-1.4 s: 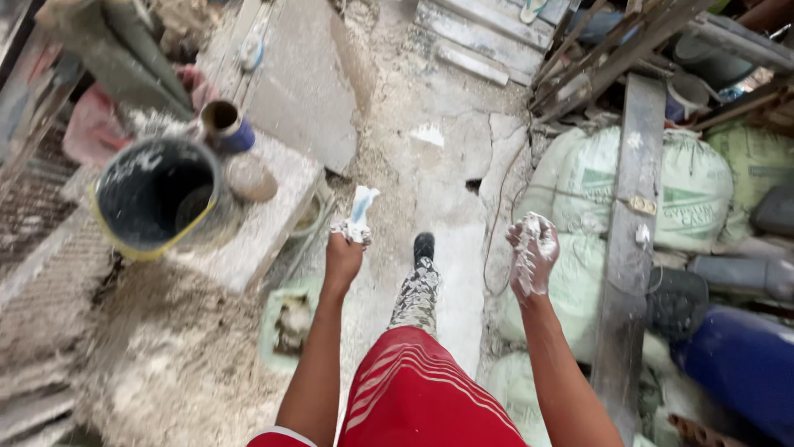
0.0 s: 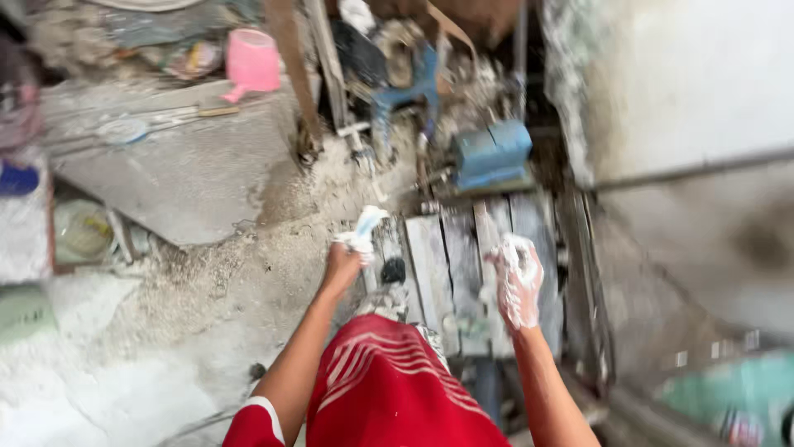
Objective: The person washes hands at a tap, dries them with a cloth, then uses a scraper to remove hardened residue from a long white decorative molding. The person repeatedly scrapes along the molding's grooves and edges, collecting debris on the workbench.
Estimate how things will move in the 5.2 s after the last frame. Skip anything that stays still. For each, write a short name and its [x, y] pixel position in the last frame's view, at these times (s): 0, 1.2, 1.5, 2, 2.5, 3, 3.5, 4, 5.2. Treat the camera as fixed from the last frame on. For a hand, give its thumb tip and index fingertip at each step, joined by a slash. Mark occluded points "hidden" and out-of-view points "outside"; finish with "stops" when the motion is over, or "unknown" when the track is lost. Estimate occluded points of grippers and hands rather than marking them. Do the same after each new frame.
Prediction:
blue plastic scraper: [367, 226] [336, 253] [330, 242] [316, 236] stops
left hand: [364, 244]/[369, 242] [355, 267]/[350, 267] [339, 251]/[335, 249] [321, 238]/[323, 240] [341, 181]/[339, 176] [333, 176]/[334, 175] [332, 171]/[333, 168] [334, 177]/[339, 170] [327, 158]/[320, 165]
right hand: [503, 249]/[503, 244] [381, 188]/[379, 184] [367, 196]/[363, 189] [315, 192]/[301, 177] [327, 173]/[327, 170] [335, 167]/[327, 179] [329, 180]/[329, 183] [319, 174]/[318, 179] [332, 190]/[335, 181]

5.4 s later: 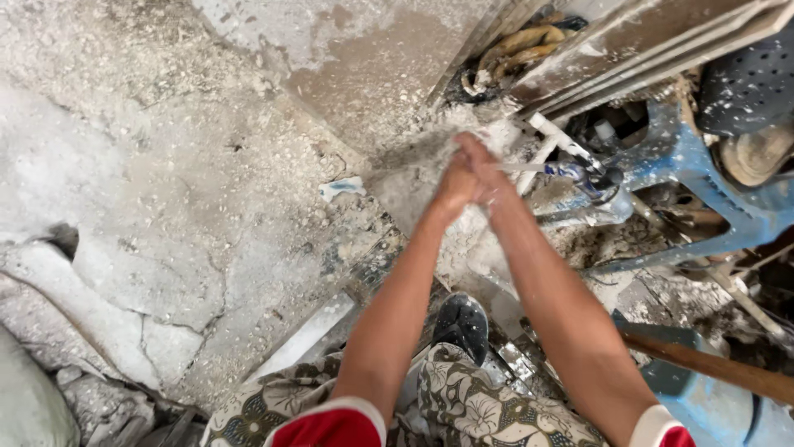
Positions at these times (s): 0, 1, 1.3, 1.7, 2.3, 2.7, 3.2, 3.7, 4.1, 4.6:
blue plastic scraper: [342, 187] [342, 187] [342, 187] [342, 187] [342, 187] [351, 193] [433, 165] [455, 159] [452, 164] [456, 187]
left hand: [472, 144]/[482, 144] [467, 127]/[458, 141] [488, 128]/[483, 122] [464, 201]/[447, 179] [344, 190]/[338, 165] [342, 196]/[333, 185] [448, 174]/[440, 168] [462, 155]/[468, 153] [431, 142]/[438, 149] [457, 150]/[461, 160]
right hand: [452, 142]/[448, 143] [447, 145]/[430, 153] [452, 153]/[454, 148] [445, 123]/[464, 147] [464, 185]/[460, 170] [455, 207]/[446, 197] [442, 217]/[422, 236] [468, 148]/[447, 153] [452, 151]/[438, 162] [461, 168]/[461, 162]

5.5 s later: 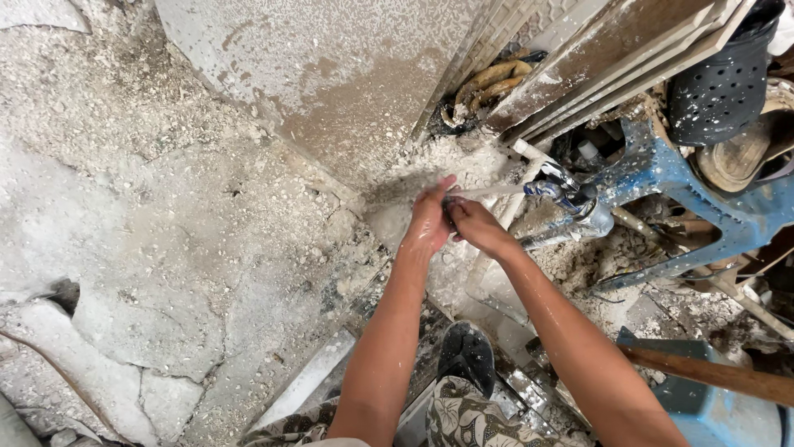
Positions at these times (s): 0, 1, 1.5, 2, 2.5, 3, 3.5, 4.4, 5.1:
blue plastic scraper: [449, 211] [443, 196] [459, 194] [480, 191] [472, 166] [461, 252] hidden hidden hidden
left hand: [437, 182]/[447, 178] [412, 196]/[425, 188] [480, 181]/[459, 166] [477, 177]/[443, 156] [476, 178]/[471, 137] [598, 230]/[578, 259] unknown
right hand: [450, 205]/[442, 206] [467, 161]/[454, 184] [463, 160]/[436, 167] [477, 169]/[443, 165] [460, 175]/[451, 175] [477, 208]/[460, 213] unknown

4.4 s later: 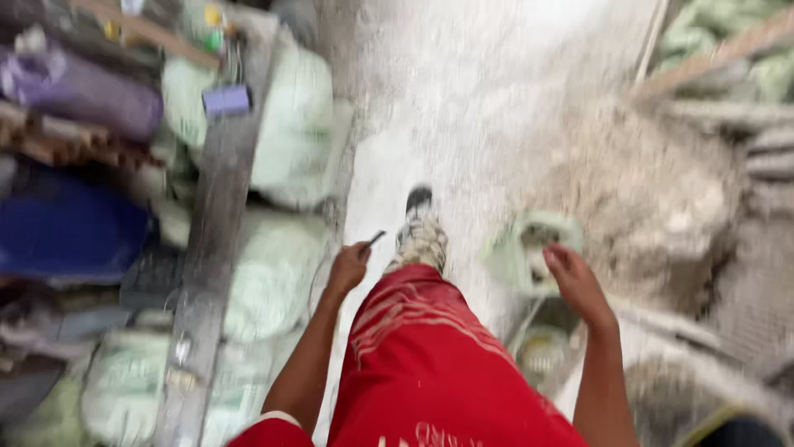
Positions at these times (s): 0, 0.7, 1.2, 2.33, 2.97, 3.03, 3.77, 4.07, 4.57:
blue plastic scraper: [373, 240] outside outside outside outside outside outside stops
left hand: [372, 244]/[372, 241] outside outside outside outside outside outside outside unknown
right hand: [548, 255]/[548, 244] outside outside outside outside outside unknown

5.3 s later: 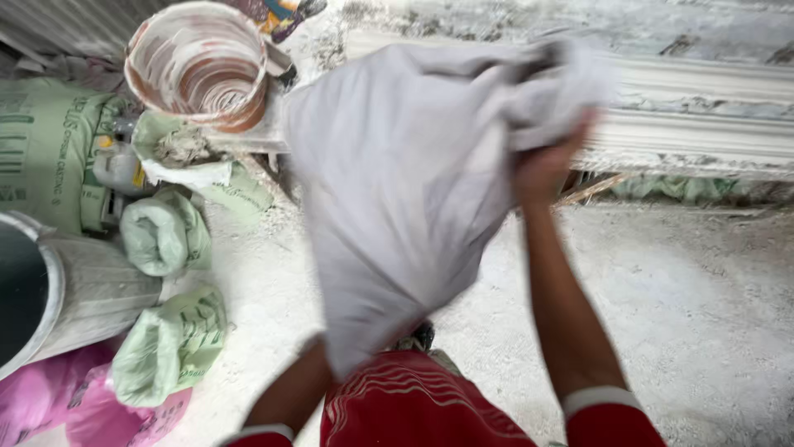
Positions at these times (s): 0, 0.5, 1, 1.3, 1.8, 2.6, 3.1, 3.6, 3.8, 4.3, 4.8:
white cloth: [409, 186] [350, 263] [341, 267] [280, 287] [328, 321] [269, 320] [277, 319] [282, 323] [296, 322] [277, 301] [305, 297]
left hand: [423, 274]/[430, 251] [355, 229]/[364, 210] [342, 249]/[336, 237] [319, 311]/[317, 290] [337, 326]/[332, 306] [297, 300]/[288, 281] [289, 305]/[281, 286] [282, 335]/[279, 312] [301, 343]/[302, 318] [254, 279]/[245, 258] [315, 312]/[309, 290]
right hand: [577, 112]/[553, 84] [360, 192]/[330, 203] [331, 265]/[344, 248] [334, 302]/[332, 305] [296, 352]/[287, 361] [284, 281]/[260, 275] [295, 296]/[274, 274] [320, 296]/[313, 283] [321, 314]/[306, 296] [272, 318]/[260, 292] [277, 299]/[268, 272]

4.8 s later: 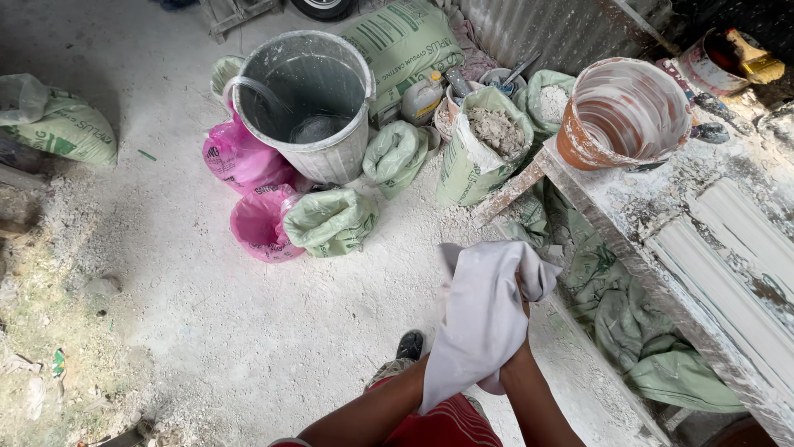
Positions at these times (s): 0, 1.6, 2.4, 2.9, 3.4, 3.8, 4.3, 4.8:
white cloth: [486, 310] [680, 357] outside outside outside hidden hidden hidden
plaster-coated orange bucket: [624, 114] [624, 114] [624, 114] [624, 114] [624, 114] [624, 114] [624, 114] [601, 131]
left hand: [520, 343]/[527, 322] [623, 393]/[645, 380] outside unknown
right hand: [470, 290]/[482, 267] [756, 345]/[733, 332] outside outside outside [773, 389]/[748, 376] [720, 304]/[707, 295] [637, 205]/[640, 198]

